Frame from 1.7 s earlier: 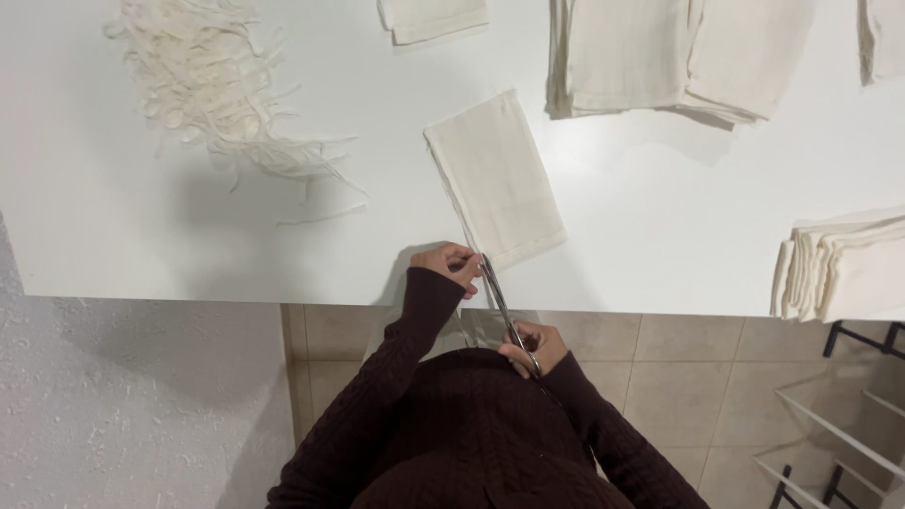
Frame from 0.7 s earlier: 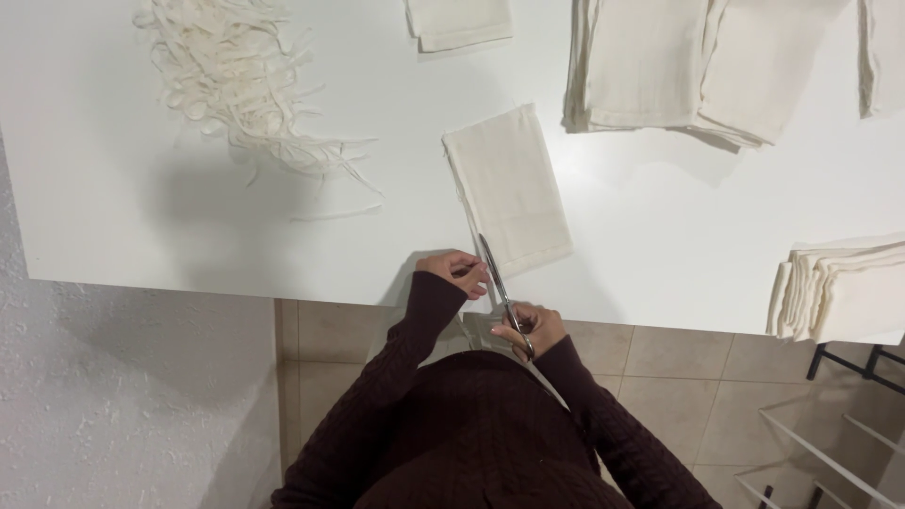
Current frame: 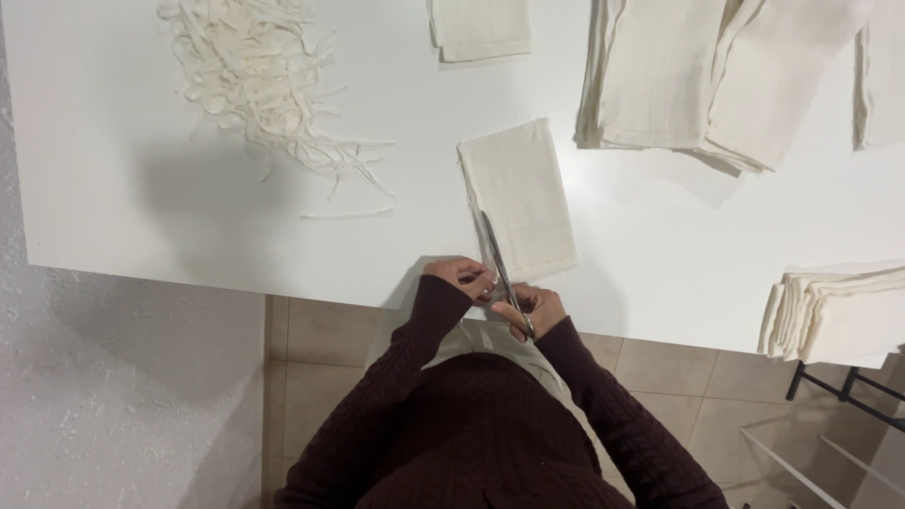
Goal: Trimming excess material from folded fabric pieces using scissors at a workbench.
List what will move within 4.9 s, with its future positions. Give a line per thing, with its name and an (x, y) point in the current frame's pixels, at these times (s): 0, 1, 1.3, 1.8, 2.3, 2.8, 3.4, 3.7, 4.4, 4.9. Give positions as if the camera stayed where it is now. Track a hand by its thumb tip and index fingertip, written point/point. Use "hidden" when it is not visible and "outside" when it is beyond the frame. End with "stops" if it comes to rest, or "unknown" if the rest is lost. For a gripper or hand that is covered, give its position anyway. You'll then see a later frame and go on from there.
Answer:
metal scissors: (503, 273) (493, 241) (492, 239) (485, 222) (477, 208) (555, 209) (587, 263) (618, 259) (541, 334) (558, 327)
folded cream fabric piece: (518, 201) (514, 197) (513, 198) (511, 198) (510, 197) (509, 201) (529, 216) (541, 217) stops
long thin cream fabric strip: (481, 247) (471, 230) (469, 229) (465, 223) (460, 213) (380, 216) (371, 201) (371, 201) hidden hidden
left hand: (490, 276)/(486, 278) (486, 276)/(481, 276) (485, 277)/(479, 277) (484, 283)/(476, 281) (483, 285)/(480, 282) (331, 241)/(333, 227) (465, 255)/(485, 244) (449, 262)/(462, 254) (478, 277)/(494, 263) (477, 277)/(503, 261)
right hand: (492, 307)/(508, 318) (484, 276)/(501, 287) (481, 273)/(500, 285) (474, 254)/(493, 269) (467, 245)/(487, 255) (523, 244)/(536, 248) (581, 277)/(586, 280) (587, 291)/(596, 280) (523, 364)/(533, 366) (536, 354)/(551, 359)

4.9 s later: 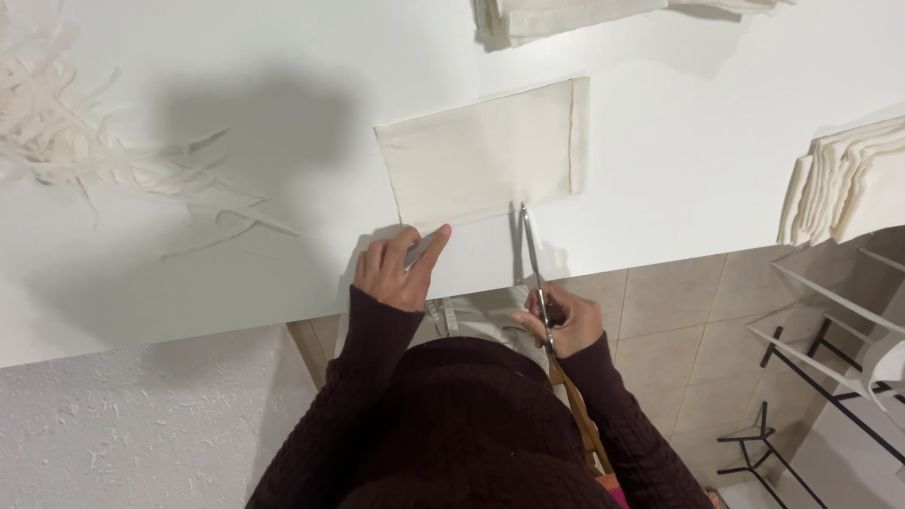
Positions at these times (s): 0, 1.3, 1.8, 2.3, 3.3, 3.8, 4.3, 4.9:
metal scissors: (539, 280) (448, 280) (447, 278) (445, 266) (435, 229) (434, 231) (428, 213) (449, 205)
short thin cream fabric strip: hidden hidden hidden hidden (409, 204) (395, 164) (391, 159) (366, 183)
left hand: (425, 251)/(447, 230) (419, 235)/(419, 241) (422, 239)/(422, 245) (420, 241)/(420, 249) (418, 247)/(418, 250) (401, 184)/(398, 189) (400, 186)/(400, 193) (359, 207)/(358, 205)
right hand: (518, 317)/(536, 317) (436, 324)/(446, 322) (432, 322)/(446, 322) (431, 309)/(444, 309) (423, 274)/(437, 279) (419, 277)/(434, 282) (411, 259)/(428, 262) (433, 257)/(447, 257)

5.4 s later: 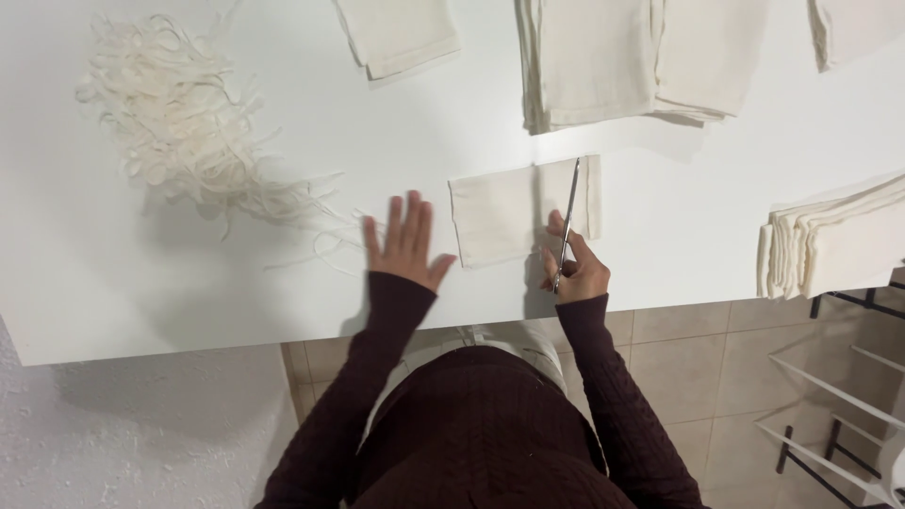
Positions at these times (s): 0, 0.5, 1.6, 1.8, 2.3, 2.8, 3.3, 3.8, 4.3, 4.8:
metal scissors: (567, 228) (615, 231) (640, 279) (599, 330) (563, 320) (563, 299) (562, 300) (569, 286) (578, 288) (631, 260)
folded cream fabric piece: (525, 211) (547, 213) (514, 228) (514, 226) (518, 224) (532, 224) (538, 223) (545, 223) (553, 224) (507, 202)
left hand: (451, 255)/(424, 203) (518, 211)/(508, 160) (558, 257)/(562, 258) (574, 302)/(577, 303) (563, 271)/(558, 269) (573, 270)/(570, 270) (575, 269)/(569, 269) (572, 271)/(570, 269) (571, 272)/(575, 246) (508, 227)/(526, 206)
right hand: (546, 251)/(553, 225) (589, 254)/(594, 234) (618, 305)/(622, 311) (578, 353)/(584, 358) (542, 348)/(548, 352) (539, 321)/(544, 328) (536, 323)/(544, 335) (542, 307)/(548, 319) (554, 305)/(556, 318) (602, 275)/(609, 259)

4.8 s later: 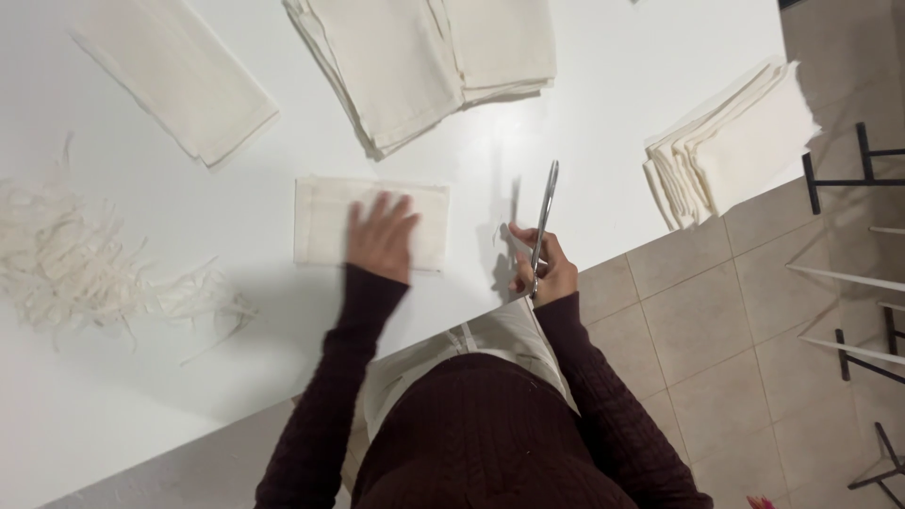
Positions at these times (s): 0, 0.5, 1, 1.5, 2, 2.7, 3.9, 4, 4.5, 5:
metal scissors: (542, 230) (586, 228) (560, 219) (605, 208) (657, 208) (773, 260) (572, 192) (531, 205) (443, 267) (442, 183)
folded cream fabric piece: (372, 223) (372, 226) (372, 226) (388, 222) outside (366, 49) stops
folded cream fabric piece: (754, 146) (754, 146) (754, 146) (754, 146) (754, 146) (767, 141) (519, 201) (448, 229) (396, 237) (400, 242)
left hand: (412, 239)/(419, 214) (483, 333)/(482, 275) (329, 246)/(257, 215) (380, 231)/(366, 215) outside (707, 186)/(713, 188) (474, 221)/(472, 218) (445, 289)/(457, 280) (398, 271)/(386, 229) (364, 208)/(331, 190)
right hand: (518, 254)/(522, 237) (558, 246)/(563, 234) (533, 243)/(538, 230) (576, 228)/(579, 218) (620, 231)/(627, 218) (737, 254)/(742, 251) (551, 223)/(564, 208) (517, 235)/(527, 222) (451, 295)/(448, 282) (437, 222)/(439, 200)

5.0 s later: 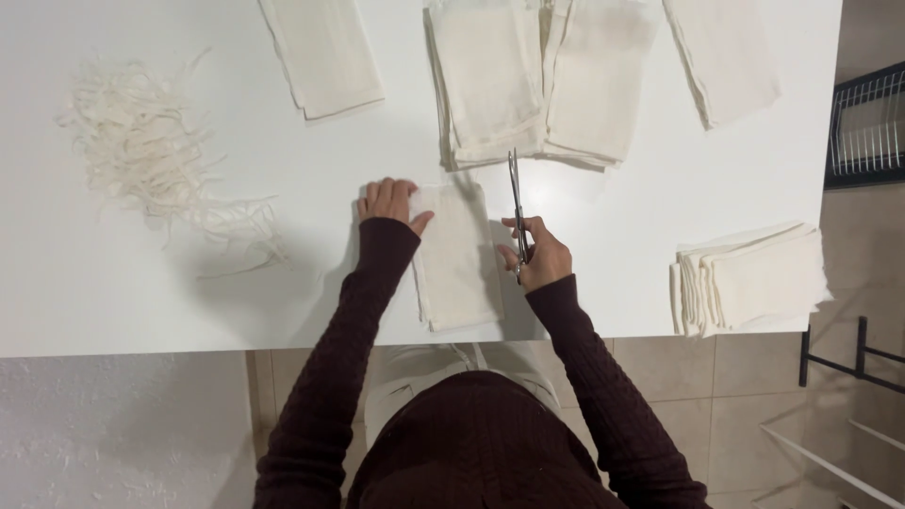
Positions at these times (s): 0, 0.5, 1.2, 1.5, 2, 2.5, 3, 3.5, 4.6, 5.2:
metal scissors: (519, 216) (472, 294) (487, 365) (455, 346) (448, 341) (439, 322) (429, 305) (421, 292) (493, 245) (500, 279)
folded cream fabric piece: (457, 257) (453, 262) (460, 241) (460, 239) (456, 237) (452, 238) (451, 239) (456, 240) (461, 242) (440, 249)
short thin cream fabric strip: hidden hidden hidden hidden hidden (425, 289) (426, 282) (428, 278) (316, 252) (307, 250)
left hand: (434, 218)/(414, 193) (418, 217)/(406, 217) (422, 306)/(419, 308) (423, 310)/(421, 311) (419, 311)/(418, 312) (418, 310)/(417, 312) (415, 314)/(416, 313) (420, 314)/(420, 314) (276, 259)/(275, 252) (383, 258)/(384, 251)
right hand: (502, 248)/(511, 230) (478, 336)/(481, 309) (480, 399)/(493, 390) (446, 383)/(460, 380) (438, 376)/(456, 380) (430, 356)/(444, 359) (421, 341)/(436, 343) (414, 329)/(431, 332) (471, 273)/(479, 271) (492, 304)/(490, 290)

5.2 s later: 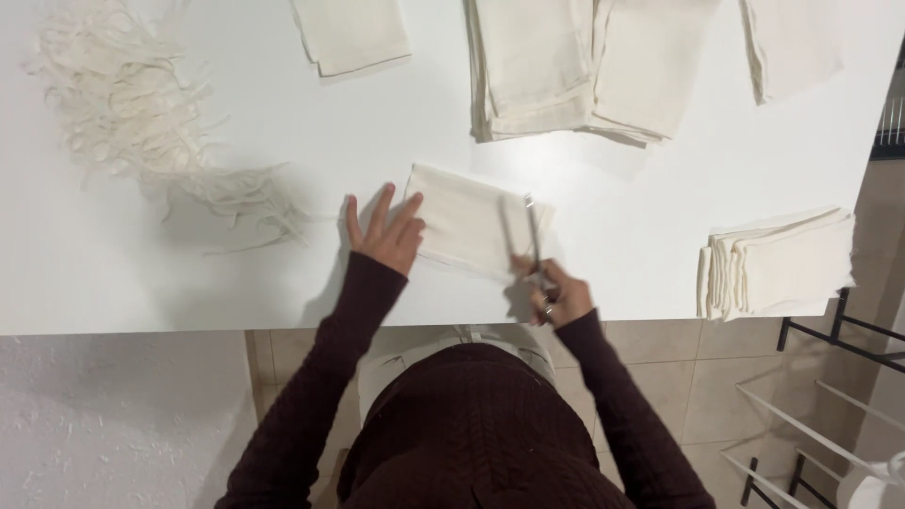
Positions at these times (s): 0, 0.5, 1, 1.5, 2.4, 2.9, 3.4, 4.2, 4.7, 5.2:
metal scissors: (537, 259) (512, 268) (442, 182) (478, 229) (475, 353) (457, 336) (457, 330) (454, 312) (456, 311) (455, 302)
folded cream fabric piece: (475, 223) (469, 230) (469, 252) (462, 229) (469, 220) stops
left hand: (417, 232)/(418, 224) (420, 255)/(416, 256) (420, 297)/(426, 287) (435, 289)/(431, 286) (442, 302)/(437, 300) stops
right hand: (528, 284)/(526, 269) (508, 291)/(515, 269) (471, 224)/(456, 185) (489, 269)/(487, 237) (467, 386)/(478, 385) (446, 374)/(458, 373) (445, 368)/(457, 370) (442, 344)/(453, 350) (445, 341)/(451, 347) (443, 332)/(455, 340)

